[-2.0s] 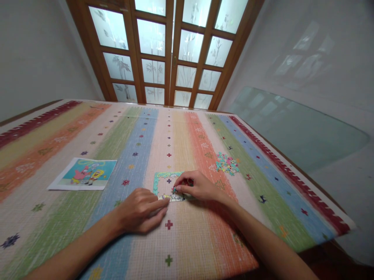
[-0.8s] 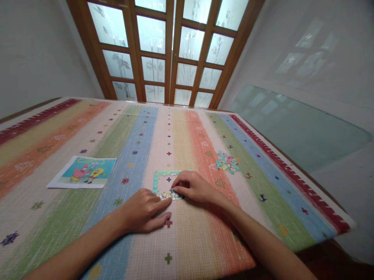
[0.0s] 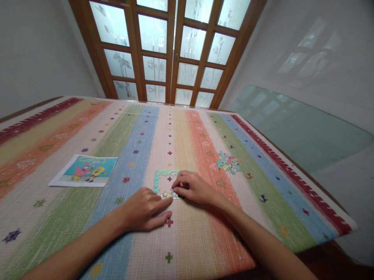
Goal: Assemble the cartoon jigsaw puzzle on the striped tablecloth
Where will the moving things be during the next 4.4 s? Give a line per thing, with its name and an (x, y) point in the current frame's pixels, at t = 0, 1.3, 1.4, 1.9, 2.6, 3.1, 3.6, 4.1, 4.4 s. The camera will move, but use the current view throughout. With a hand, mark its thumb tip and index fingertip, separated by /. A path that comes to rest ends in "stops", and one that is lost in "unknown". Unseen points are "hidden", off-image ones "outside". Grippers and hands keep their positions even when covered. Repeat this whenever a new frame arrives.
small jigsaw piece: hidden hidden hidden hidden hidden (236, 170) (236, 172) (229, 167) (201, 173)
left hand: (170, 212)/(170, 206) (172, 213)/(176, 201) stops
right hand: (175, 190)/(172, 192) (175, 189)/(173, 192) (177, 187)/(174, 190) (232, 158)/(229, 160) (235, 171)/(233, 171) (236, 172)/(235, 173) (236, 175)/(239, 174) (227, 168)/(228, 167) (202, 172)/(202, 171)

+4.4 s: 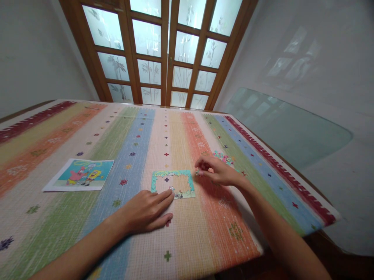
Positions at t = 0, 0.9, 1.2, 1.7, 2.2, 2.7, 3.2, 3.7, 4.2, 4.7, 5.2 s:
small jigsaw piece: (196, 173) (172, 183) (172, 183) (171, 181) (171, 179) stops
right hand: (198, 172)/(198, 171) (175, 183)/(175, 181) (175, 183)/(174, 182) (176, 182)/(173, 181) (175, 179)/(172, 178) (174, 180)/(172, 183) (194, 166)/(187, 165) (236, 166)/(230, 164) (233, 166)/(227, 164) (233, 166)/(230, 163) (235, 163)/(230, 162)

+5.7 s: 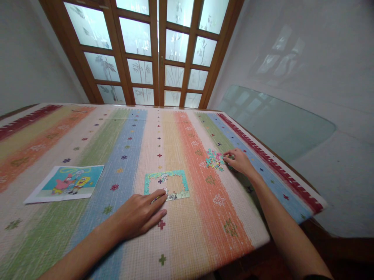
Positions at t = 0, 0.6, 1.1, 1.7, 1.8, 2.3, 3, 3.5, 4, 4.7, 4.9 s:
small jigsaw piece: (223, 157) (219, 155) (175, 176) (166, 176) stops
right hand: (224, 157)/(222, 157) (221, 155)/(221, 156) (178, 176)/(174, 176) (169, 177)/(165, 178) (169, 176)/(166, 177) (170, 180)/(168, 181) (169, 182)/(168, 181) (173, 179)/(168, 180) (170, 179)/(168, 180) (203, 160)/(201, 162) (219, 158)/(216, 158)

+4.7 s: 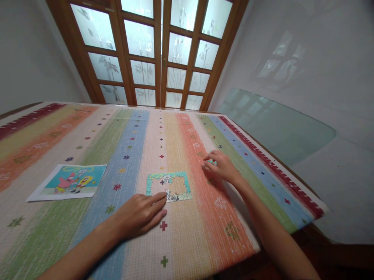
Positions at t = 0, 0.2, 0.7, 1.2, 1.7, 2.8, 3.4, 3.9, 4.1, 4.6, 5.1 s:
small jigsaw piece: hidden hidden hidden hidden hidden (211, 161) (212, 162) (203, 161) (184, 172) (165, 184) (165, 185)
left hand: (164, 212)/(168, 204) (165, 211)/(168, 204) (164, 211)/(168, 205) (163, 210)/(168, 203) (154, 195)/(152, 197) (148, 185)/(138, 197) (147, 185)/(138, 197) (152, 192)/(147, 198) (159, 203)/(163, 200) (163, 211)/(168, 202) (164, 212)/(168, 202)
right hand: (205, 162)/(204, 164) (221, 160)/(218, 161) (221, 164)/(217, 164) (226, 167)/(223, 168) (229, 160)/(221, 158) (216, 163)/(209, 162) (211, 164)/(212, 163) (203, 163)/(204, 162) (184, 174)/(183, 174) (165, 187)/(163, 186) (166, 186)/(164, 186)

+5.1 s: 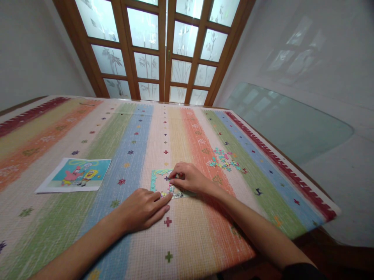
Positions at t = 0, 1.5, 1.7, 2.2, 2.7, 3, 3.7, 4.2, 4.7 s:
left hand: (168, 208)/(172, 198) (168, 207)/(172, 197) (164, 204)/(170, 194) (152, 199)/(155, 171) (153, 199)/(155, 169) (153, 198)/(156, 168) (153, 198)/(156, 169) (149, 182)/(152, 168) (150, 182)/(151, 168)
right hand: (170, 182)/(168, 182) (170, 183)/(171, 184) (171, 184)/(170, 184) (171, 182)/(168, 177) (192, 199)/(183, 169) (193, 198)/(184, 171) (192, 198)/(183, 173) (202, 170)/(196, 166) (218, 166)/(208, 165)

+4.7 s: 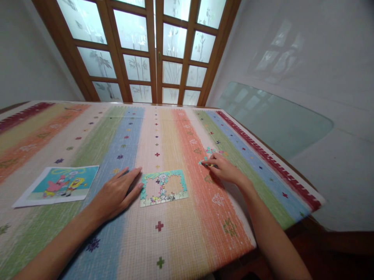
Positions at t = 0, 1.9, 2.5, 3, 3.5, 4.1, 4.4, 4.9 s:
right hand: (210, 166)/(200, 165) (237, 164)/(223, 160) (229, 159)/(221, 157) (233, 160)/(221, 153) (219, 156)/(212, 155) (225, 151)/(217, 152) (241, 155)/(235, 159) (225, 164)/(222, 165)

